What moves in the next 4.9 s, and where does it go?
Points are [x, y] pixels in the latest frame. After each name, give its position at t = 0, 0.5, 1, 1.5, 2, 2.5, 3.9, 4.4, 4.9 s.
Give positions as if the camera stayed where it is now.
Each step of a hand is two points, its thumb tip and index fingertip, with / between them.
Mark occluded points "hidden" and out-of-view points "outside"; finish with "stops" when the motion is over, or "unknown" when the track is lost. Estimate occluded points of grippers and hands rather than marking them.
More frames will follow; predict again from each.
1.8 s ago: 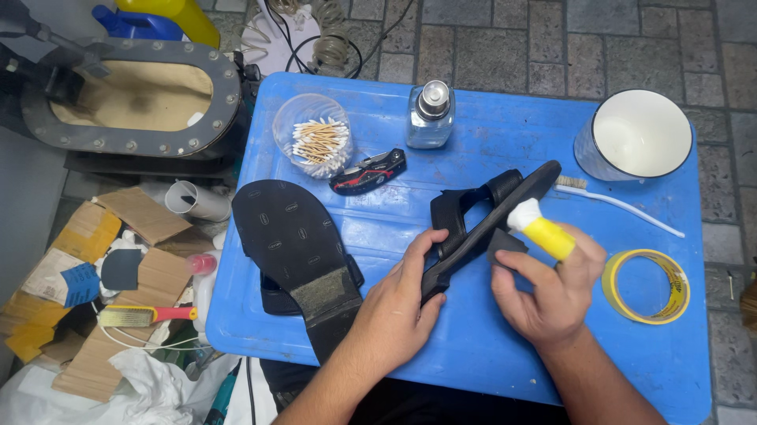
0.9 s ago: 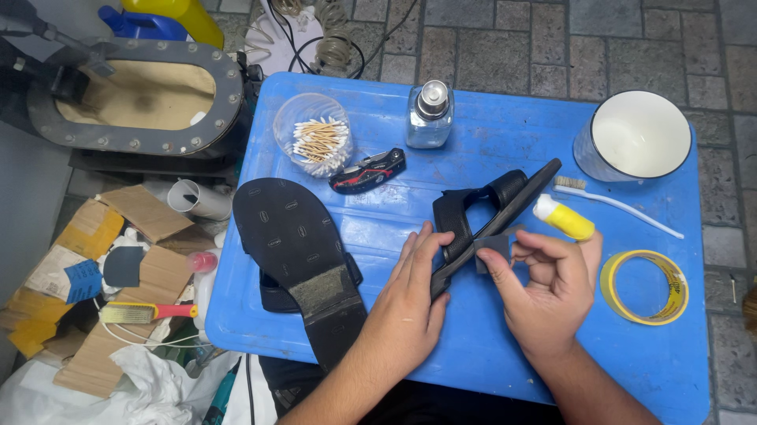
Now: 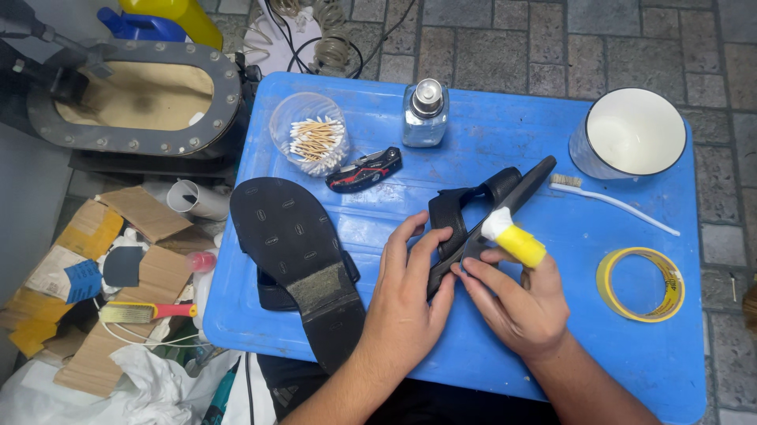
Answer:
black slide sandal: [477, 227] [474, 225] [488, 233] [525, 248] [536, 269] [538, 266] stops
small dark gray sandpaper piece: [475, 255] [476, 254] [514, 266] [553, 310] [554, 318] [561, 291] [585, 309] [566, 313] [566, 304]
left hand: [451, 278]/[444, 229] [454, 277]/[442, 226] [482, 318]/[467, 248] [524, 319]/[515, 257] [509, 327]/[574, 252] [531, 328]/[567, 255] [530, 330]/[587, 228] [530, 329]/[587, 230] [532, 329]/[579, 235]
right hand: [465, 272]/[479, 256] [462, 266]/[470, 250] [511, 281]/[544, 245] [544, 316]/[569, 289] [538, 320]/[566, 298] [547, 295]/[573, 284] [576, 314]/[578, 301] [565, 311]/[558, 316] [553, 303]/[560, 302]

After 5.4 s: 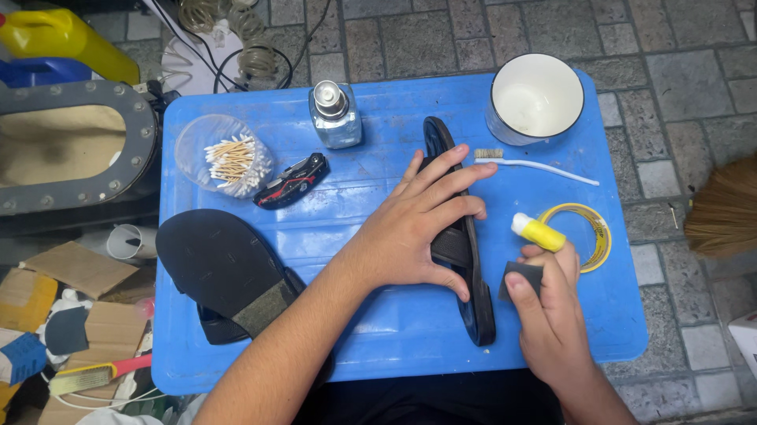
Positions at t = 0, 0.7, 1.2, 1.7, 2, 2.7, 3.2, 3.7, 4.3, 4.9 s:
black slide sandal: [459, 238] [462, 238] [463, 234] [462, 237] [462, 237] [464, 237] [470, 236] [469, 235] [477, 237] [476, 237]
small dark gray sandpaper piece: [522, 280] [496, 269] [499, 284] [490, 263] [495, 273] [498, 276] [499, 275] [497, 269] [514, 318] [524, 333]
left hand: [466, 303]/[476, 218] [468, 301]/[477, 218] [471, 298]/[475, 219] [469, 301]/[475, 222] [471, 300]/[475, 221] [474, 301]/[498, 179] [476, 302]/[502, 176] [479, 300]/[503, 174] [485, 299]/[511, 177] [487, 299]/[511, 210]
right hand: [504, 275]/[508, 269] [483, 272]/[495, 260] [484, 278]/[498, 267] [483, 274]/[499, 263] [479, 271]/[495, 261] [486, 281]/[500, 266] [488, 280]/[499, 263] [491, 274]/[505, 257] [500, 316]/[518, 301] [512, 335]/[530, 320]

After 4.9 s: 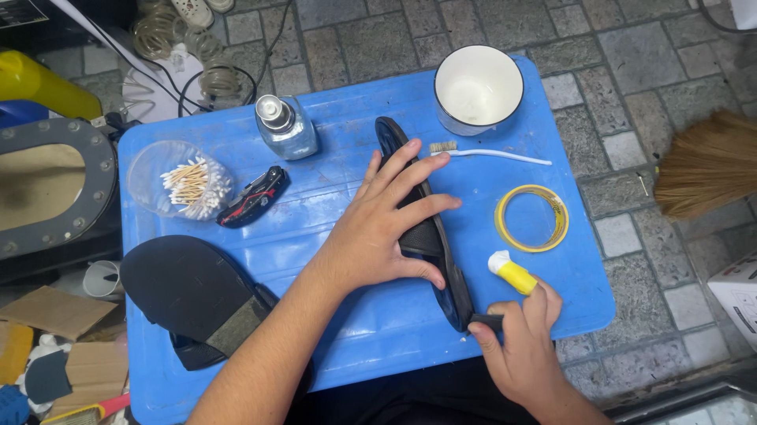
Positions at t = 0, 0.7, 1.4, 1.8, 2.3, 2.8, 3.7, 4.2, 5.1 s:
black slide sandal: [426, 234] [423, 226] [381, 297] [379, 364] [381, 356] [390, 346] [388, 348] [388, 342] [383, 341]
small dark gray sandpaper piece: [486, 322] [510, 271] [510, 272] [454, 293] [426, 277] [398, 269] [381, 300] [397, 269] [393, 280]
left hand: [443, 293]/[454, 204] [449, 252]/[407, 157] [389, 295]/[362, 246] [383, 392]/[362, 347] [387, 378]/[372, 310] [394, 371]/[378, 299] [390, 357]/[376, 297] [388, 360]/[375, 293] [387, 360]/[372, 291]
right hand: [475, 325]/[491, 309] [498, 279]/[516, 260] [502, 280]/[508, 268] [450, 300]/[453, 288] [428, 282]/[423, 266] [410, 288]/[399, 266] [394, 296]/[388, 283] [410, 286]/[399, 275] [405, 293]/[398, 281]

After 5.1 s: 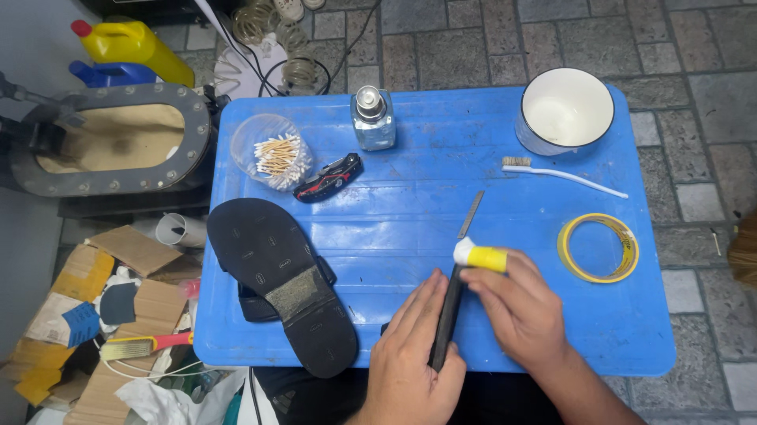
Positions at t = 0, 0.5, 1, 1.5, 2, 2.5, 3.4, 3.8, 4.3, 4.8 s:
small dark gray sandpaper piece: [464, 273] [476, 267] [475, 261] [466, 268] [462, 284] [475, 277] [468, 281] [469, 257] [468, 281] [470, 264]
right hand: [473, 287]/[469, 274] [475, 283]/[470, 269] [471, 284]/[464, 269] [469, 284]/[461, 271] [468, 292]/[458, 278] [472, 286]/[461, 272] [469, 291]/[449, 278] [475, 286]/[452, 272] [472, 292]/[451, 277] [471, 284]/[448, 270]

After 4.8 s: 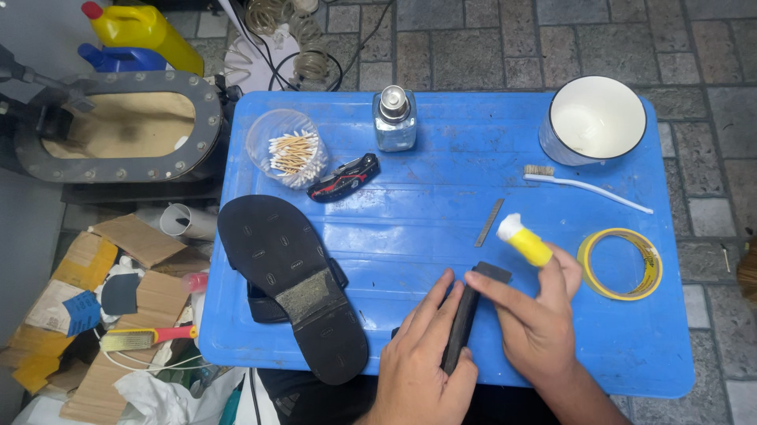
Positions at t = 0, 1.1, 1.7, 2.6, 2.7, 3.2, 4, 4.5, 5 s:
black slide sandal: [459, 333] [457, 330] [440, 316] [444, 320] [448, 326] [479, 314] [464, 267] [471, 264] [472, 262]
small dark gray sandpaper piece: [491, 274] [483, 271] [522, 257] [544, 236] [532, 231] [535, 230] [569, 244] [531, 241] [562, 219]
left hand: [463, 358]/[452, 286] [461, 356]/[451, 284] [417, 287]/[427, 240] [393, 383]/[371, 350] [404, 403]/[389, 353] [469, 397]/[474, 299] [448, 313]/[480, 250] [455, 316]/[477, 236] [452, 315]/[470, 241]
right hand: [490, 295]/[468, 280] [490, 294]/[467, 279] [524, 263]/[529, 248] [543, 240]/[553, 227] [530, 234]/[539, 221] [533, 236]/[542, 223] [556, 264]/[561, 240] [522, 261]/[521, 239] [531, 252]/[526, 229]

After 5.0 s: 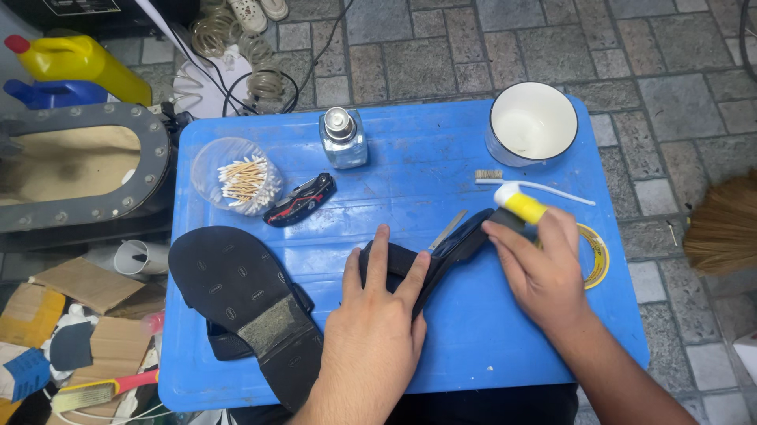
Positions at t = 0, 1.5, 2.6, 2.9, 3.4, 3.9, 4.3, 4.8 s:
black slide sandal: [428, 272] [426, 273] [428, 260] [433, 254] [449, 256] [447, 258] [428, 273] [451, 270]
small dark gray sandpaper piece: [505, 223] [493, 233] [509, 230] [501, 236] [473, 273] [468, 272] [465, 276] [522, 231]
left hand: [414, 325]/[424, 251] [416, 322]/[424, 250] [420, 308]/[423, 241] [420, 301]/[438, 242] [473, 304]/[462, 255] [466, 301]/[450, 269] [444, 274]/[437, 277] [442, 308]/[441, 263]
right hand: [482, 257]/[473, 235] [479, 254]/[475, 238] [524, 228]/[524, 215] [514, 239]/[521, 231] [481, 305]/[497, 245] [476, 292]/[495, 242] [480, 295]/[477, 243] [530, 246]/[535, 240]

